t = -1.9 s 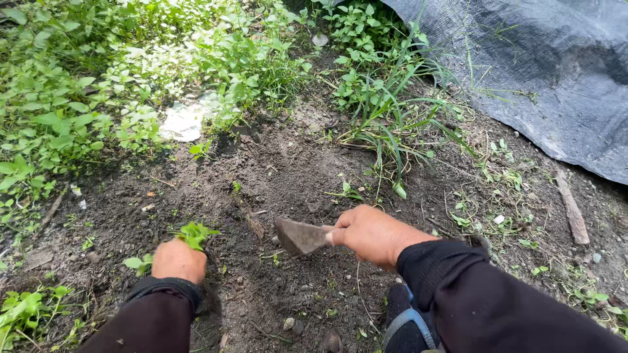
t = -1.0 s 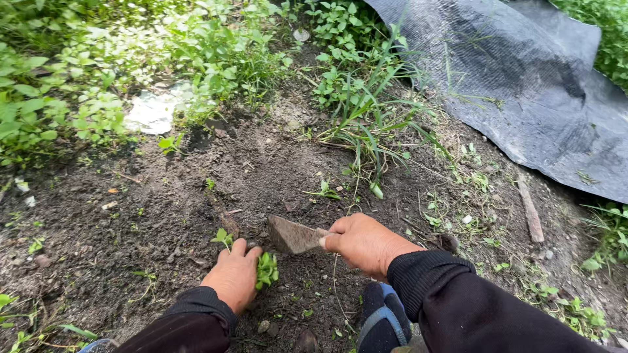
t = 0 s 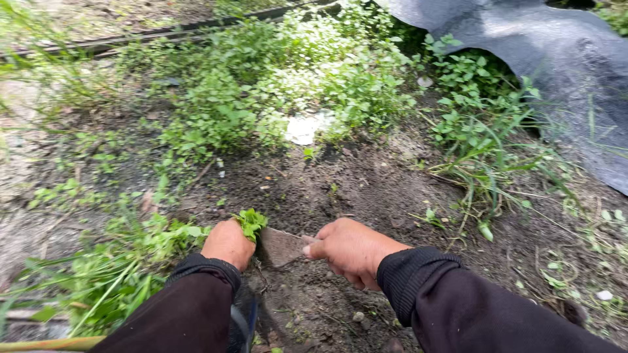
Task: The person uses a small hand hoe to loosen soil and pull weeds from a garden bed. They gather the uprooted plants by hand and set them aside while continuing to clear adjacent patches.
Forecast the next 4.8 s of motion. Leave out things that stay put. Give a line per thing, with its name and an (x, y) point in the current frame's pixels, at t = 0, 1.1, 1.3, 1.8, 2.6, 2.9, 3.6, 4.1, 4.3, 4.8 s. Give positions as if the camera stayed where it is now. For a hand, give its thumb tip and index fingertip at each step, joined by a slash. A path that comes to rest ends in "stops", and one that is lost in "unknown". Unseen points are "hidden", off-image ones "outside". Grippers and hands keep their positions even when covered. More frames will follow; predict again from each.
small metal hand hoe: (286, 246) (285, 250) (331, 246) (388, 238) (392, 125) (395, 106) (380, 142) (368, 149) (363, 144) (361, 140)
left hand: (247, 240)/(239, 239) (235, 235)/(213, 230) (276, 231)/(255, 227) (338, 221)/(318, 209) (365, 149)/(351, 151) (364, 127)/(356, 131) (325, 133)/(325, 137) (345, 140)/(340, 137) (339, 137)/(336, 139) (323, 130)/(320, 132)
right hand: (309, 251)/(312, 260) (308, 258)/(316, 267) (347, 255)/(360, 268) (401, 243)/(416, 263) (403, 135)/(410, 147) (401, 116)/(403, 128) (407, 152)/(405, 161) (387, 159)/(388, 169) (378, 155)/(379, 165) (382, 150)/(383, 160)

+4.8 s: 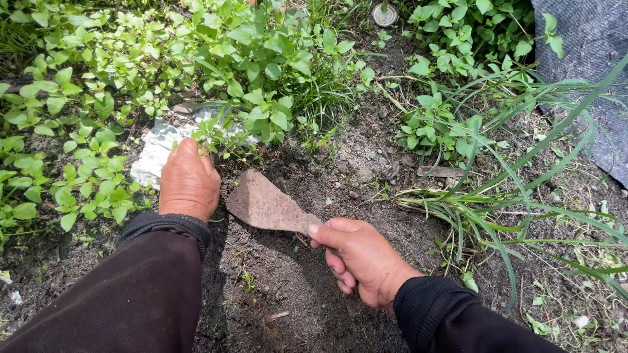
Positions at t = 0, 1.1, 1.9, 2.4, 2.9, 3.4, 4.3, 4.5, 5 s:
small metal hand hoe: (271, 206) (263, 194) (314, 177) (269, 205) (288, 189) (318, 175) (299, 181) (328, 160) (319, 158)
bunch of green weeds with roots: (218, 137) (222, 134) (264, 164) (231, 157) (222, 163) (231, 145) (234, 133) (216, 115) (278, 115)
left hand: (202, 154)/(198, 155) (218, 157)/(207, 156) (273, 190)/(258, 195) (230, 179)/(207, 161) (211, 182)/(205, 175) (238, 163)/(221, 178) (227, 146)/(223, 156) (221, 127)/(216, 137) (280, 133)/(260, 114)
right hand: (314, 228)/(317, 248) (294, 225)/(303, 230) (352, 192)/(357, 211) (298, 221)/(305, 240) (331, 202)/(336, 218) (367, 182)/(367, 198) (335, 206)/(337, 215) (370, 182)/(370, 198) (349, 176)/(350, 193)

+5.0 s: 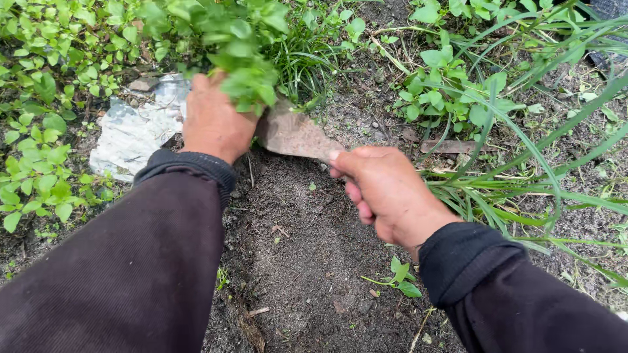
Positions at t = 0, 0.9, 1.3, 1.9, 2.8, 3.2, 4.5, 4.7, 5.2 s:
small metal hand hoe: (298, 135) (312, 92) (311, 113) (299, 122) (321, 125) (320, 121) (304, 105) (313, 112) (339, 126)
bunch of green weeds with roots: (245, 83) (164, 67) (246, 129) (207, 64) (203, 52) (286, 62) (233, 48) (233, 53) (290, 142)
left hand: (259, 105)/(237, 83) (174, 78)/(178, 76) (241, 150)/(220, 120) (211, 77)/(207, 79) (223, 63)/(223, 65) (287, 85)/(258, 59) (240, 64)/(241, 70) (243, 65)/(240, 70) (275, 165)/(267, 130)
right hand: (335, 157)/(337, 178) (362, 131)/(370, 151) (351, 146)/(356, 165) (345, 148)/(350, 165) (365, 166)/(364, 183) (353, 152)/(354, 175) (329, 152)/(351, 150) (340, 154)/(355, 171) (363, 154)/(378, 173)

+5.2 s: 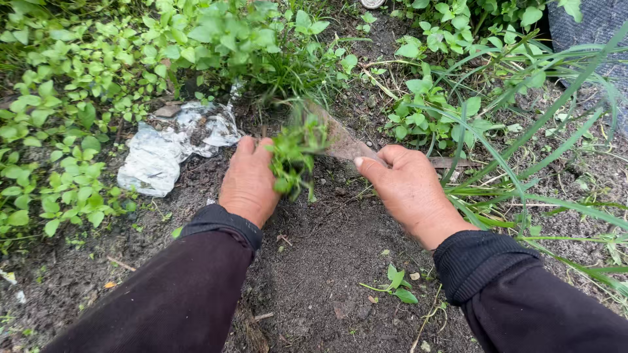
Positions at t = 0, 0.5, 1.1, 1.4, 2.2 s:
small metal hand hoe: (336, 138) (326, 141) (326, 146) (341, 153) (347, 158)
bunch of green weeds with roots: (292, 154) (286, 166) (264, 158) (232, 138) (303, 136)
left hand: (279, 175)/(272, 144) (273, 191)/(268, 160) (260, 175)/(248, 175) (235, 162)/(235, 167) (288, 158)/(281, 132)
right hand: (358, 162)/(372, 180) (357, 165)/(369, 171) (368, 160)/(378, 155) (378, 163)/(393, 161) (375, 162)/(389, 179)

